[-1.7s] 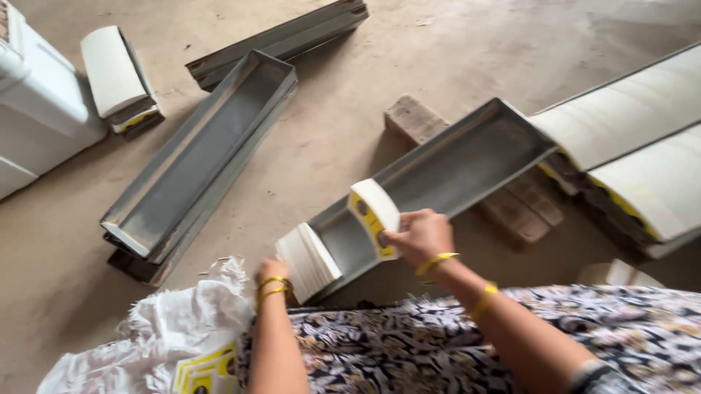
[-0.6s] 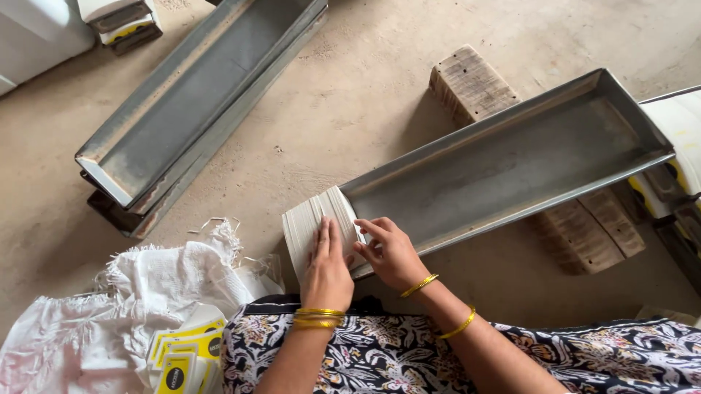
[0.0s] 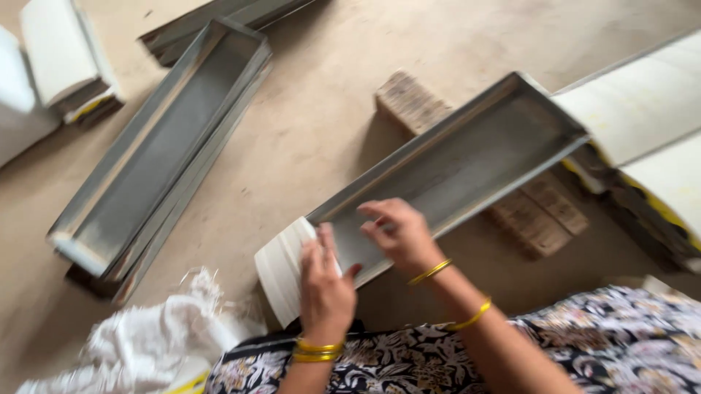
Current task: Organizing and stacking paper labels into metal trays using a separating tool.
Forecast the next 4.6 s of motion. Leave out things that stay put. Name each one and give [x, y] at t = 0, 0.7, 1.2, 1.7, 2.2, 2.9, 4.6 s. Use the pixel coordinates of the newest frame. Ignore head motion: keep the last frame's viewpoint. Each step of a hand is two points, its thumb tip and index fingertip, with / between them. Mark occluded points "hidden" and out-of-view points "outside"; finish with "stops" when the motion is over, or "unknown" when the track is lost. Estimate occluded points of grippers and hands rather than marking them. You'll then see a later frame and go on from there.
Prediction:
long metal tray: [433, 181] [386, 214] [393, 229] [434, 230] [442, 243] [463, 238] [477, 258]
wooden block: [480, 164] [441, 162] [500, 182] stops
row of white paper labels: [290, 268] [284, 267] [283, 266] [289, 268] [291, 258] [306, 251] [318, 244]
left hand: [359, 269]/[322, 229] [426, 250]/[435, 241] [429, 262]/[435, 258] [412, 260]/[415, 241] [265, 232]/[259, 259] [340, 243]/[336, 220] [469, 304]/[496, 294]
right hand: [367, 228]/[366, 208] [488, 241]/[530, 194] [572, 273]/[606, 239] [645, 196]/[661, 194] [634, 250]/[635, 225] [355, 256]/[343, 236] outside

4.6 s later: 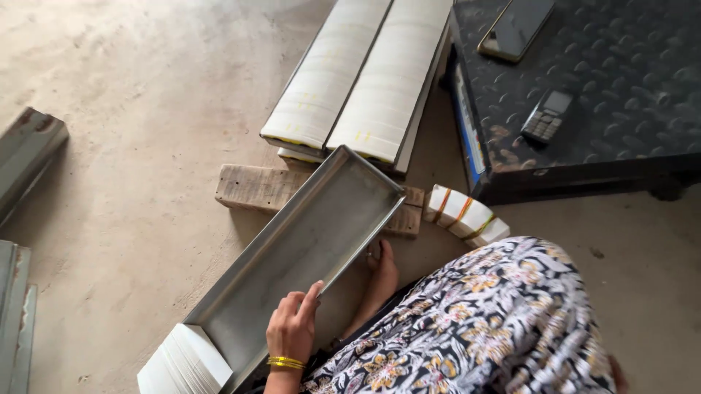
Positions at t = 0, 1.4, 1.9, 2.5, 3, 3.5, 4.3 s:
long metal tray: [290, 268] [289, 290] [270, 306] [290, 311] [315, 293] [311, 307] [299, 326]
wooden block: [318, 199] [318, 199] [321, 198] [359, 218] [358, 254] stops
row of white paper labels: [184, 364] outside outside outside [199, 382] [199, 392] outside
left hand: [314, 301]/[319, 280] [330, 304]/[325, 281] [322, 305]/[327, 294] [338, 321]/[340, 322] [411, 345]/[410, 330] [146, 391]/outside [365, 314]/[374, 303]
right hand: [668, 353]/[663, 339] [606, 238]/[616, 218] [407, 223]/[408, 158] [448, 255]/[457, 215] [416, 211]/[422, 193] [410, 198]/[413, 187] [448, 197]/[444, 186]

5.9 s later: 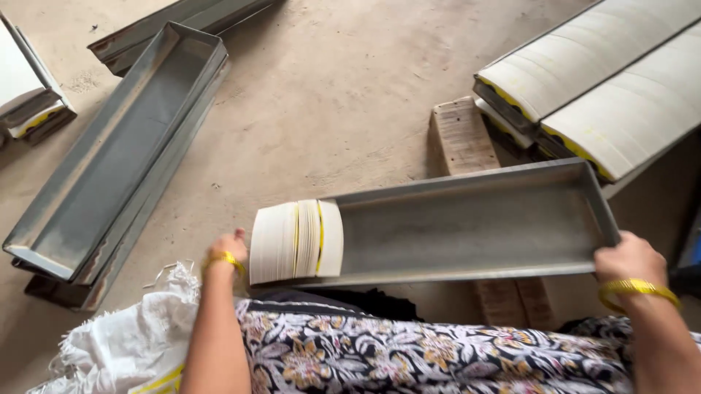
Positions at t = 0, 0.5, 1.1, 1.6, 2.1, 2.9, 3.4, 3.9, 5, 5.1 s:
long metal tray: [438, 230] [462, 234] [454, 234] stops
row of white paper labels: [296, 241] [328, 235] [311, 234] [306, 229] [300, 224] [305, 223] stops
left hand: [240, 228]/[235, 238] [276, 221]/[278, 222] [289, 214]/[284, 192] [312, 264]/[308, 203] [315, 261]/[317, 204] outside unknown
right hand: [605, 255]/[610, 247] [581, 245]/[581, 234] [329, 244]/[332, 216] [328, 250]/[332, 206] [324, 249]/[327, 205] [331, 256]/[326, 226] [338, 257]/[333, 228] [332, 252]/[330, 235] outside outside

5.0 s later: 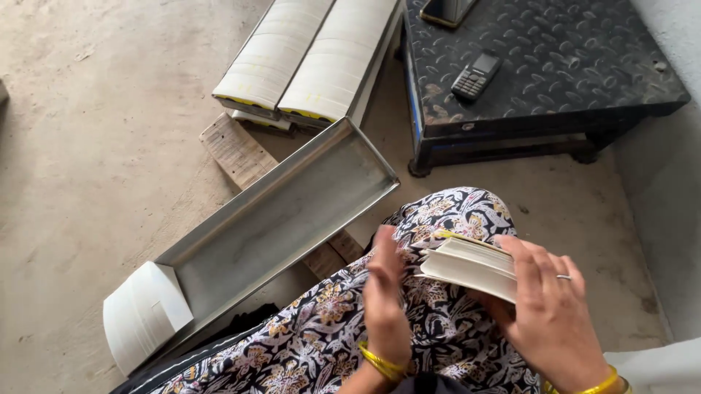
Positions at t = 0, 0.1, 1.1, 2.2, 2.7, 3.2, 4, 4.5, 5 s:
thick stack of yellow labels: [473, 266] [478, 266] [488, 262] [482, 273] [482, 276] [498, 271] [494, 280] [194, 269] [158, 298]
left hand: [387, 272]/[410, 244] [402, 272]/[423, 241] [464, 274]/[492, 212] [432, 286]/[407, 212] [403, 279]/[405, 226] [536, 277]/[490, 200] [441, 275]/[466, 243] [99, 325]/[65, 322] [105, 321]/[79, 317]
right hand: [483, 294]/[505, 236] [488, 293]/[506, 235] [639, 248]/[556, 194] [474, 290]/[494, 240] [474, 296]/[496, 236] [502, 289]/[503, 235] [503, 303]/[510, 250] [196, 285]/[227, 255] [153, 303]/[172, 272]

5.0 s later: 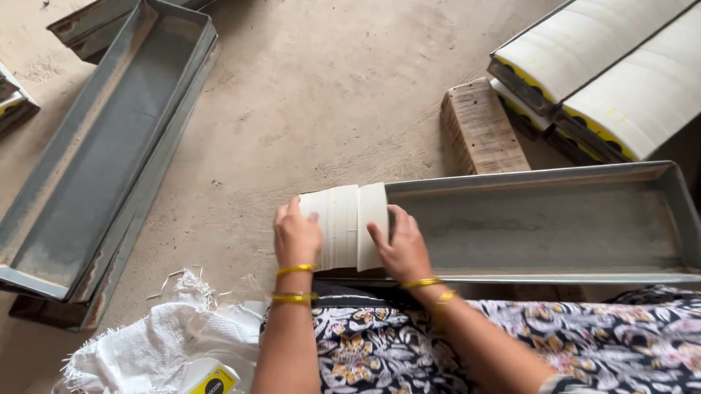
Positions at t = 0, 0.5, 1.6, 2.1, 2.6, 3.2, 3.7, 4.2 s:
left hand: [317, 214]/[297, 195] [362, 269]/[354, 212] [364, 264]/[367, 207] [371, 260]/[387, 212] [373, 262]/[395, 214] [386, 208]/[377, 176] [284, 246]/[267, 216] outside
right hand: [369, 228]/[393, 209] [380, 260]/[385, 208] [382, 253]/[385, 201] [381, 253]/[386, 199] [380, 253]/[383, 199] [385, 245]/[382, 196] [377, 261]/[381, 204] [379, 264]/[380, 210]

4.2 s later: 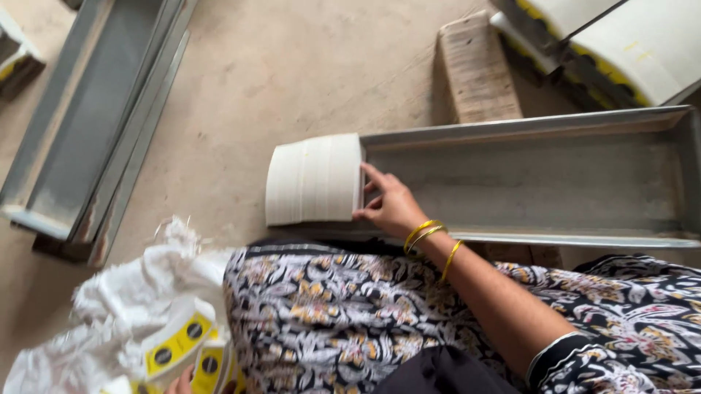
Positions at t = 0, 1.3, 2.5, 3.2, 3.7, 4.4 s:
thin stack of yellow labels: hidden [240, 357] [239, 279] outside outside outside
left hand: [234, 383]/[194, 366] [253, 382]/[233, 360] [310, 334]/[309, 312] outside outside outside
right hand: [356, 217]/[360, 163] [359, 215]/[361, 171] [386, 327]/[390, 247] outside outside outside

